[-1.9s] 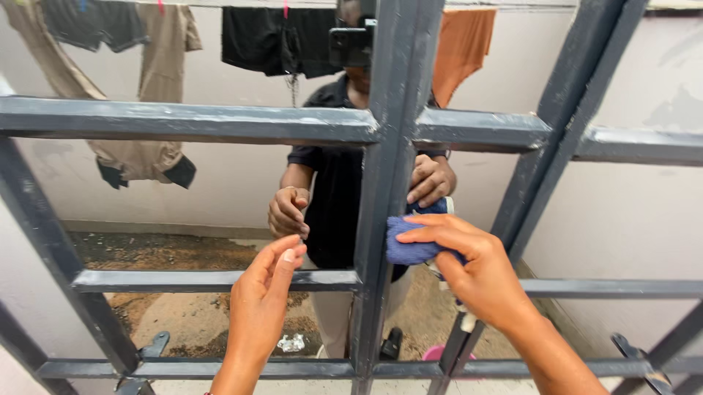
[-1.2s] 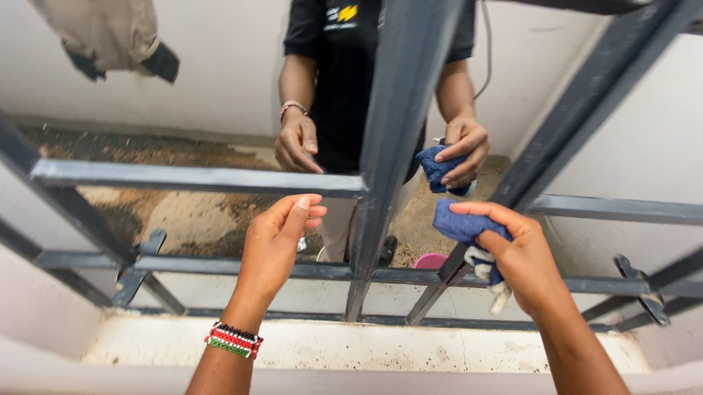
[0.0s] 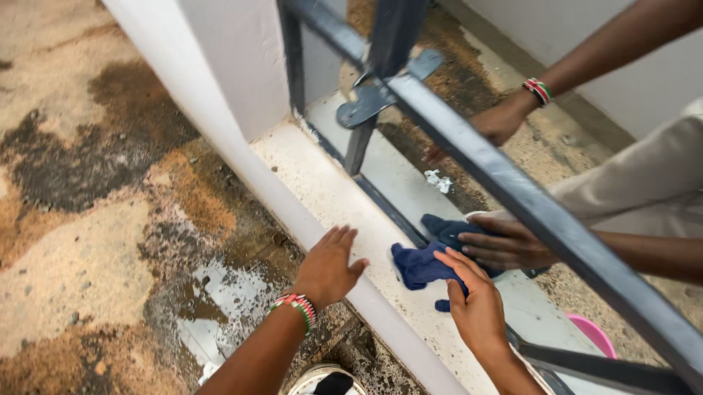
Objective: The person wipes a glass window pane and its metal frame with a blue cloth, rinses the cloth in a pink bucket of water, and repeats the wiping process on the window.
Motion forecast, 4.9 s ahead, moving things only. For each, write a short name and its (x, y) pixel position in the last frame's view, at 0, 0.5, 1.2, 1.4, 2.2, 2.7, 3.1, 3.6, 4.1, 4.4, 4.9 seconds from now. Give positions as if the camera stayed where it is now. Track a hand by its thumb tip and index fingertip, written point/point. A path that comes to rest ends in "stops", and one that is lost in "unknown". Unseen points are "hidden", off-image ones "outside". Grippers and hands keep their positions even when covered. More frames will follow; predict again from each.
blue cloth with white trim: (426, 267) (405, 253) (399, 263) (399, 262) (605, 392) (625, 394) outside outside outside outside outside
left hand: (369, 260)/(353, 228) (362, 252)/(341, 203) (364, 260)/(348, 212) (364, 259)/(347, 212) (490, 369)/(509, 322) (509, 350)/(527, 308) (551, 390)/(575, 353) outside/(580, 371) outside outside outside
right hand: (450, 283)/(440, 255) (383, 296)/(392, 254) (380, 304)/(390, 264) (385, 300)/(391, 263) outside/(615, 392) outside outside outside outside outside outside

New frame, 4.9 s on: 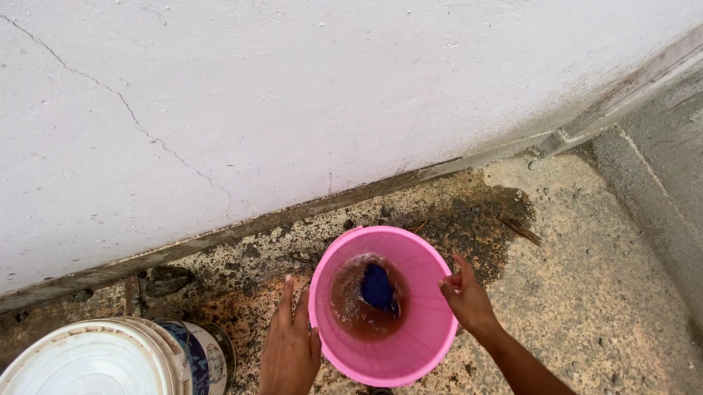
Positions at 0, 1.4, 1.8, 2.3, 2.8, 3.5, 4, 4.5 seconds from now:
blue cloth with white trim: (377, 287) (368, 280) (371, 306) (363, 291) (351, 306) (365, 276) (361, 311) (356, 291)
left hand: (314, 327)/(302, 286) (355, 292)/(358, 299) (356, 292)/(359, 297) (355, 296)/(355, 298) (346, 284)/(357, 290) (363, 287)/(341, 288) (354, 296)/(358, 297) (334, 286)/(342, 297)
right hand: (440, 283)/(454, 256) (359, 300)/(364, 300) (368, 273)/(372, 285) (378, 268)/(383, 263) (345, 308)/(346, 300) (371, 285)/(373, 276) (358, 278)/(365, 293) (362, 275)/(360, 271)

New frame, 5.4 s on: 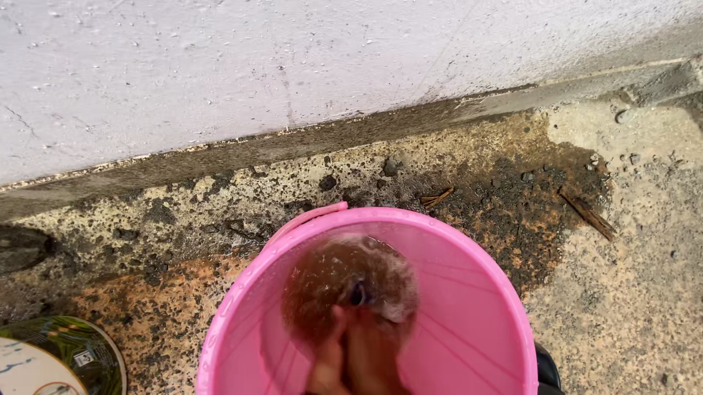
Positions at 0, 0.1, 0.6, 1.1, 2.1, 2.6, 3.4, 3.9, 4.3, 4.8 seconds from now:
blue cloth with white trim: (358, 294) (330, 332) (314, 324) (346, 294) (337, 358) (361, 280) (342, 307) (344, 297) (293, 313) (335, 281)
left hand: (327, 307)/(354, 315) (322, 292)/(348, 298) (284, 304)/(302, 282) (329, 320)/(305, 309) (328, 299)/(330, 298) (320, 298)/(315, 292) (312, 298)/(291, 276) (286, 259)/(294, 248) (305, 261)/(309, 252) (312, 282)/(306, 279)
right hand: (341, 326)/(348, 293) (313, 355)/(322, 326) (297, 314)/(307, 326) (359, 335)/(345, 308) (330, 297)/(341, 299) (335, 326)/(344, 294) (374, 351)/(380, 321) (267, 309)/(268, 296) (309, 282)/(312, 300) (364, 262)/(361, 252)

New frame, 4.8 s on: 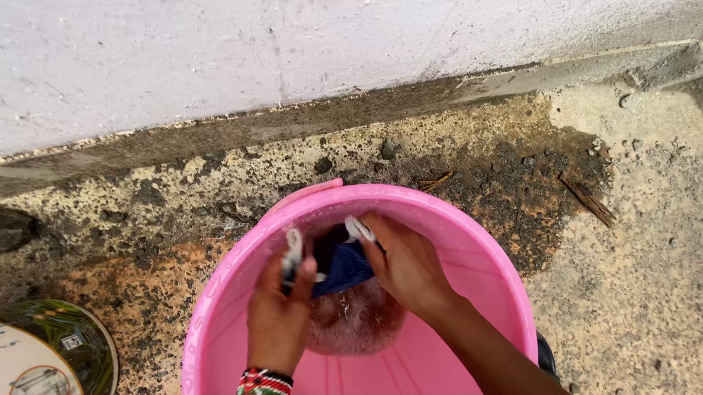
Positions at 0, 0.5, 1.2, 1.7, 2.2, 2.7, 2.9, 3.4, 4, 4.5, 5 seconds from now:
blue cloth with white trim: (335, 263) (329, 279) (299, 368) (340, 321) (326, 316) (323, 321) (314, 287) (308, 318) (299, 306) (314, 289) (321, 330)
left hand: (311, 264)/(305, 261) (309, 292)/(314, 291) (324, 264)/(342, 286) (315, 283)/(286, 285) (315, 268)/(332, 269) (299, 269)/(293, 263) (312, 276)/(294, 266) (312, 270)/(327, 277) (298, 272)/(311, 270) (290, 279)/(303, 278) (313, 280)/(324, 283)
right hand: (366, 244)/(364, 234) (324, 374)/(327, 340) (295, 333)/(282, 324) (365, 318)/(365, 299) (260, 343)/(278, 370) (310, 259)/(327, 284) (339, 278)/(358, 292) (300, 325)/(313, 302) (302, 293)/(310, 306) (324, 277)/(336, 274) (314, 264)/(318, 284)

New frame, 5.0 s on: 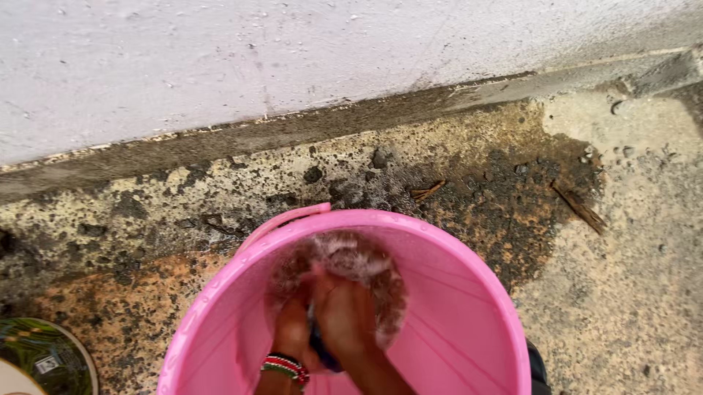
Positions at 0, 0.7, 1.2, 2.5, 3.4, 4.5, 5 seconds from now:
blue cloth with white trim: (320, 342) (326, 302) (324, 298) (331, 331) outside outside hidden
left hand: (311, 290)/(322, 293) (321, 319)/(312, 315) (309, 298)/(296, 284) (311, 323)/(313, 325) outside outside unknown
right hand: (312, 276)/(317, 296) (338, 301)/(352, 299) (316, 311)/(352, 275) (313, 356)/(312, 335) unknown

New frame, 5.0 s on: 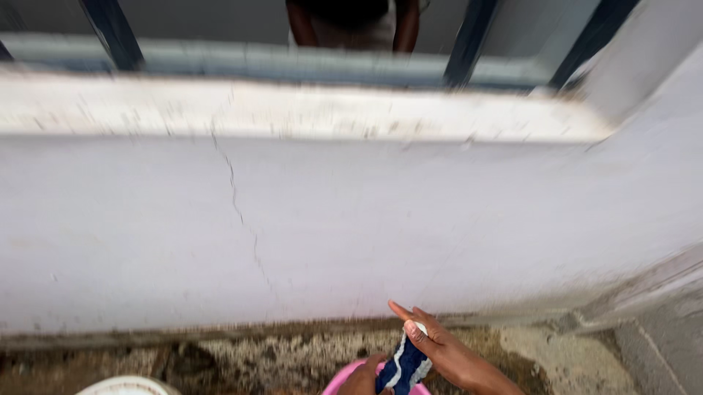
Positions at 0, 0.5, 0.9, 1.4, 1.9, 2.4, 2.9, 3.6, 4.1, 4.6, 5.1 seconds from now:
blue cloth with white trim: (404, 362) (473, 66) hidden hidden hidden hidden hidden hidden hidden outside outside
left hand: (389, 390)/(381, 353) outside unknown
right hand: (412, 318)/(395, 308) outside unknown

